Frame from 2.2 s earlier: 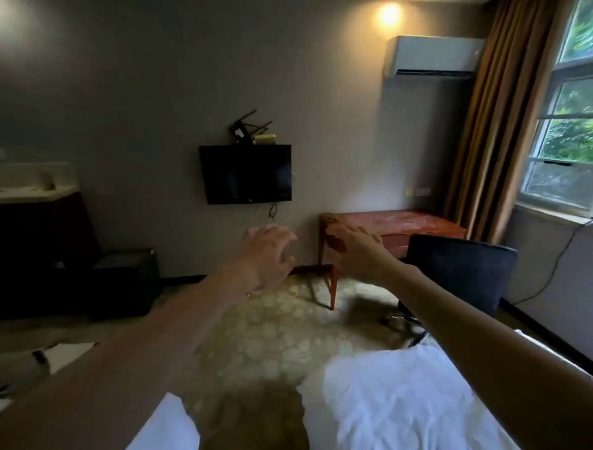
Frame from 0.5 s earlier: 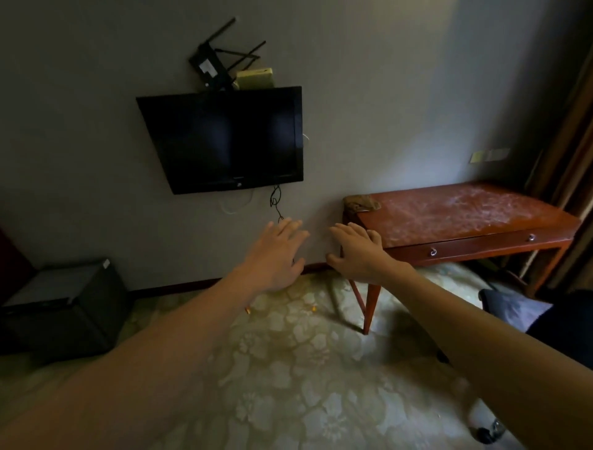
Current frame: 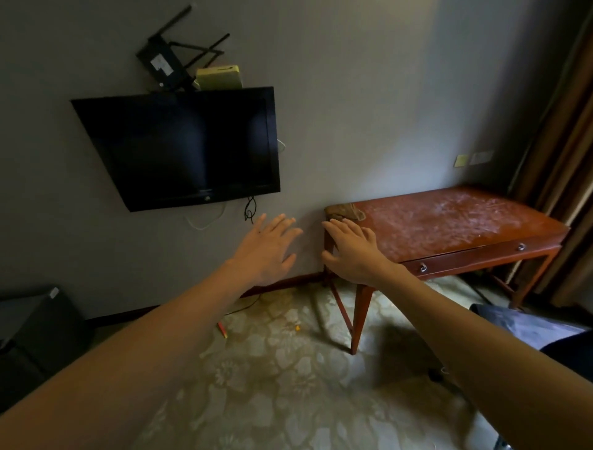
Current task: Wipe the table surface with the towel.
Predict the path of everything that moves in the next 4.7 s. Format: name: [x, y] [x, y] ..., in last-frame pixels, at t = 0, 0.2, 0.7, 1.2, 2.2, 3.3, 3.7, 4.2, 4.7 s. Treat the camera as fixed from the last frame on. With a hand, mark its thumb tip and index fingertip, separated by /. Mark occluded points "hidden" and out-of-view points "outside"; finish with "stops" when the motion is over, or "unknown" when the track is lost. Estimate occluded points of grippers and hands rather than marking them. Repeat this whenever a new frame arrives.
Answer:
brown towel: [345, 212] [345, 212] [345, 212] [345, 212] [345, 212] [342, 214] [343, 209] [344, 195] [349, 190]
left hand: [297, 252]/[301, 225] [287, 226]/[291, 207] [298, 190]/[303, 178] [313, 187]/[318, 177] [338, 189]/[343, 181] [344, 206]/[354, 204] [345, 200]/[351, 198] [348, 188]/[346, 188] [355, 183]/[346, 188]
right hand: [321, 250]/[324, 219] [321, 229]/[325, 205] [320, 187]/[327, 173] [333, 185]/[340, 175] [348, 185]/[354, 183] [348, 208]/[354, 209] [350, 203]/[353, 205] [351, 185]/[354, 186] [361, 176]/[363, 178]

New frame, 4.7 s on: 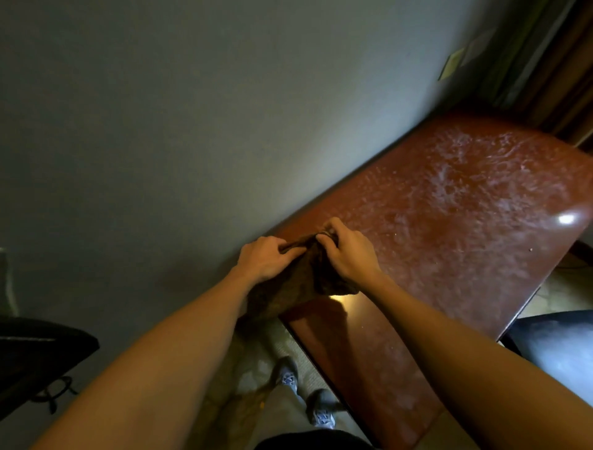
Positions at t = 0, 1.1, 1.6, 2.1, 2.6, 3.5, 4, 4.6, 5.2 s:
brown towel: [298, 278] [307, 282] [306, 275] [312, 251] [309, 249] [306, 278] [340, 321] [382, 364] [383, 363]
left hand: [306, 247]/[286, 261] [305, 284]/[304, 265] [309, 274]/[310, 256] [315, 248]/[318, 233] [308, 248]/[312, 230] [304, 296]/[308, 272] [342, 346]/[341, 315] [389, 393]/[386, 356] [398, 378]/[404, 348]
right hand: [319, 235]/[323, 234] [319, 289]/[320, 271] [302, 292]/[317, 269] [310, 260]/[325, 240] [303, 257]/[320, 238] [294, 312]/[316, 285] [332, 366]/[351, 332] [379, 414]/[397, 377] [392, 391]/[411, 369]

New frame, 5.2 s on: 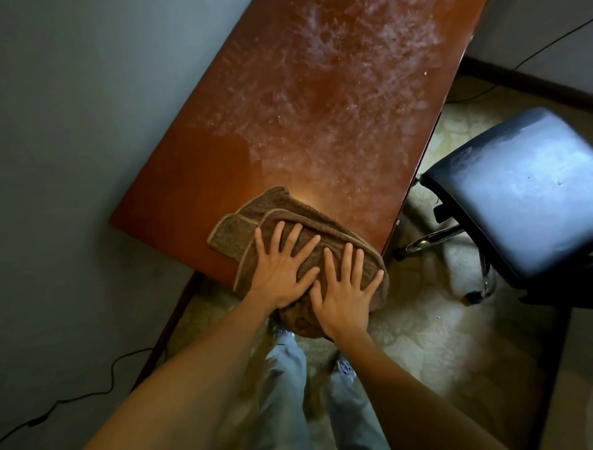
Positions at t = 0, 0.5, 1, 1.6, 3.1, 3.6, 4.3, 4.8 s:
brown towel: [302, 260] [313, 244] [326, 216] [342, 176] [389, 89] [397, 67] [413, 32] [423, 12]
left hand: [316, 267]/[316, 235] [326, 239]/[326, 212] [339, 207]/[340, 182] [358, 165]/[359, 142] [401, 75]/[396, 54] [410, 52]/[406, 32] [426, 19]/outside outside
right hand: [316, 282]/[331, 252] [325, 257]/[341, 228] [338, 224]/[354, 197] [357, 181]/[372, 157] [401, 87]/[409, 67] [409, 68]/[417, 48] [426, 32]/[432, 14] [435, 11]/outside

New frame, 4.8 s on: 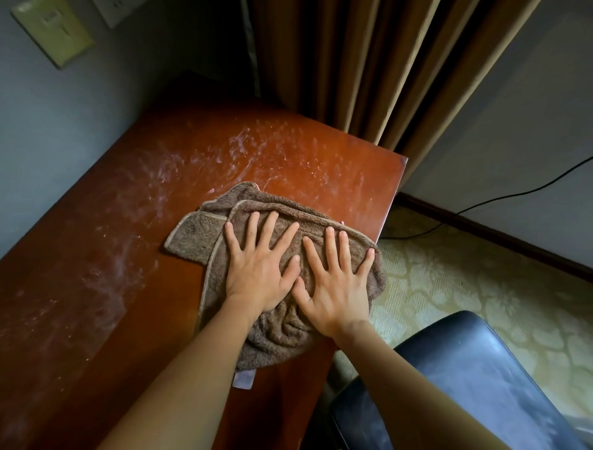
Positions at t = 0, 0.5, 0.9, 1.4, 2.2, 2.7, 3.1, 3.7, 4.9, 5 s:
brown towel: [282, 271] [294, 242] [305, 220] [321, 183] [331, 162] [319, 180] [290, 205] [255, 296] outside outside
left hand: [297, 255]/[294, 220] [309, 226]/[306, 194] [320, 204]/[318, 173] [337, 168]/[335, 141] [349, 139]/[347, 120] [329, 168]/[329, 143] [297, 197]/[295, 170] [257, 292]/[253, 255] outside outside
right hand: [296, 275]/[310, 238] [309, 246]/[322, 214] [320, 221]/[331, 192] [336, 184]/[346, 158] [346, 152]/[359, 132] [329, 184]/[341, 157] [297, 213]/[310, 183] [256, 313]/[272, 269] outside outside

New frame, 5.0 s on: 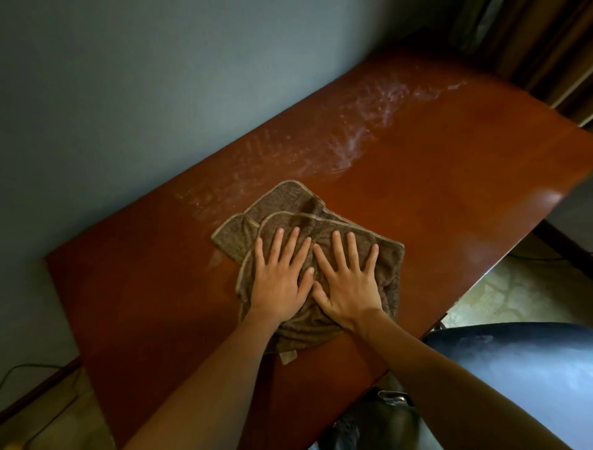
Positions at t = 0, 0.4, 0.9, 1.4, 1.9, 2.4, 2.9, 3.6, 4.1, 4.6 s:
brown towel: [311, 267] [270, 278] [249, 261] [233, 226] [222, 200] [215, 211] [174, 263] [135, 335] [151, 363] [182, 365]
left hand: [311, 269]/[305, 239] [269, 277]/[261, 249] [249, 255]/[241, 230] [231, 219]/[225, 196] [216, 182]/[214, 161] [208, 199]/[207, 178] [168, 263]/[167, 238] [122, 341]/[115, 314] [131, 379]/[118, 352] [183, 364]/[171, 334]
right hand: [311, 281]/[319, 247] [272, 289]/[276, 253] [250, 266]/[256, 236] [232, 230]/[240, 204] [216, 191]/[225, 167] [207, 210]/[220, 183] [169, 276]/[183, 242] [129, 353]/[133, 310] [140, 389]/[141, 345] [196, 377]/[195, 333]

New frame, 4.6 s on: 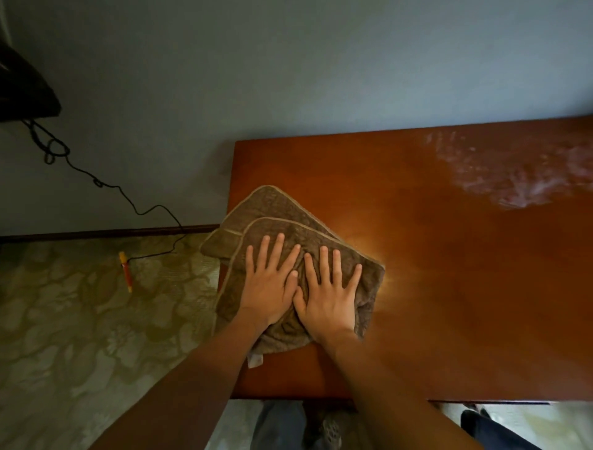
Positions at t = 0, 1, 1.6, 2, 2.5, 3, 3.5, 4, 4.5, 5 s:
brown towel: [291, 271] [407, 236] [443, 209] [463, 195] [491, 181] [516, 173] [556, 172] outside outside outside
left hand: [293, 270]/[294, 245] [420, 236]/[424, 210] [456, 208]/[459, 186] [476, 193]/[479, 173] [512, 171]/[513, 150] [536, 163]/[536, 144] [574, 161]/[578, 142] outside outside outside
right hand: [298, 287]/[311, 256] [418, 250]/[434, 225] [455, 220]/[469, 198] [476, 202]/[491, 182] [507, 181]/[520, 161] [532, 172]/[544, 154] [571, 172]/[588, 153] outside outside outside

